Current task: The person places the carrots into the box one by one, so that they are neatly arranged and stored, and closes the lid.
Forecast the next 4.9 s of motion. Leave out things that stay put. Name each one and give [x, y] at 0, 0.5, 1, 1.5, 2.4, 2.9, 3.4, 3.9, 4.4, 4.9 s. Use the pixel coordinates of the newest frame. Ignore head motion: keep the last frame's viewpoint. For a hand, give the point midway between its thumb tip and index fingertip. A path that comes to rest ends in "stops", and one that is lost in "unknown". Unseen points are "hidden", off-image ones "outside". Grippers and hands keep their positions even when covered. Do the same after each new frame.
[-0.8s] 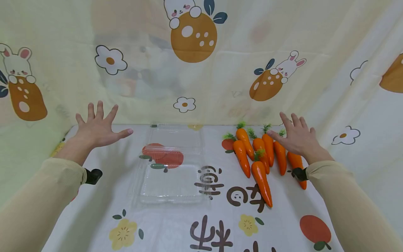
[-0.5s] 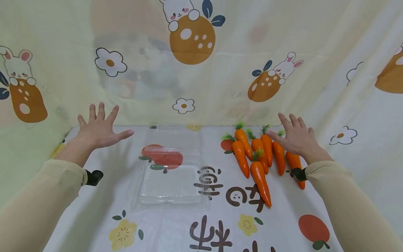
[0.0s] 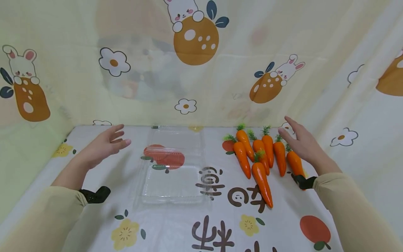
orange toy carrot: [296, 165] [296, 165] [296, 165] [296, 165] [297, 169] [303, 160] [272, 143] [227, 143] [197, 154] [176, 172]
left hand: [137, 133] [147, 159] [151, 168] stops
right hand: [284, 123] [301, 138] [310, 149] [306, 159] [304, 165] [309, 156] [280, 142] [238, 143] [208, 153] [187, 169]

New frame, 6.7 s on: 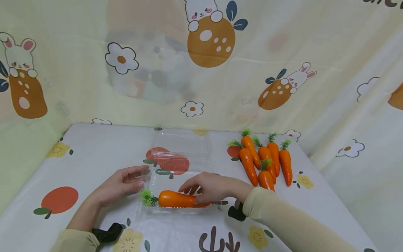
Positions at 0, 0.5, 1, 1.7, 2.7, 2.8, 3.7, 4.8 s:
orange toy carrot: [267, 183] [267, 183] [267, 183] [267, 183] [276, 195] [276, 195] [284, 186] [260, 171]
right hand: [194, 196] [207, 182] [257, 168] [282, 174] [272, 184] [272, 184] [280, 176] [260, 160]

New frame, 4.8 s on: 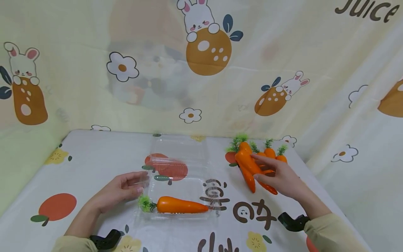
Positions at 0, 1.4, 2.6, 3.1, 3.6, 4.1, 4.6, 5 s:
orange toy carrot: [253, 169] [192, 176] [180, 190] stops
right hand: [257, 164] [201, 174] [186, 187] [187, 190] [187, 189] [191, 185] [208, 170] [238, 154]

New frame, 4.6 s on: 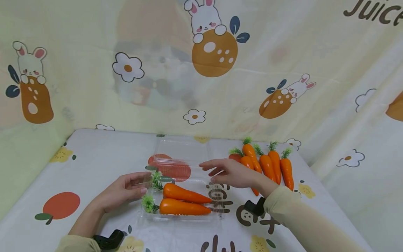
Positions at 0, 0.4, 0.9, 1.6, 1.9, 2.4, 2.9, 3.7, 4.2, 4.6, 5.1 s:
orange toy carrot: [248, 166] [248, 166] [248, 166] [248, 166] [248, 166] [248, 166] [251, 173] [252, 172] [256, 163] [251, 158] [231, 158]
right hand: [212, 172] [242, 157] [279, 150] [279, 155] [269, 160] [259, 168] [255, 171] [257, 169] [261, 162] [257, 158] [240, 159]

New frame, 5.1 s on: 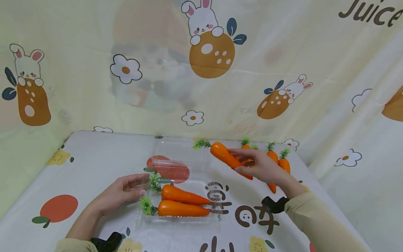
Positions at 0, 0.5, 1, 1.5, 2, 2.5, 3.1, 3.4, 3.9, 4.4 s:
orange toy carrot: [229, 158] [208, 165] [192, 171] [185, 176] [184, 180] stops
right hand: [238, 159] [218, 165] [203, 171] [196, 175] [194, 178] [193, 181] [194, 181] [195, 181] [201, 173] [221, 160]

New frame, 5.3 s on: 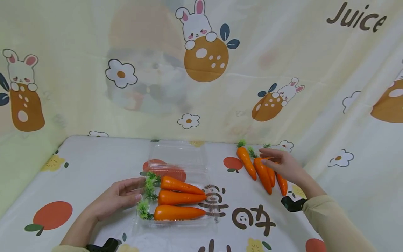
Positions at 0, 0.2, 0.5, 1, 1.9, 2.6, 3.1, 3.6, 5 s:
orange toy carrot: [281, 181] [281, 181] [281, 181] [281, 181] [281, 176] [286, 176] [293, 174] [288, 164] [225, 161]
right hand: [264, 156] [275, 157] [285, 158] [287, 167] [285, 174] [292, 175] [299, 172] [293, 164] [236, 162]

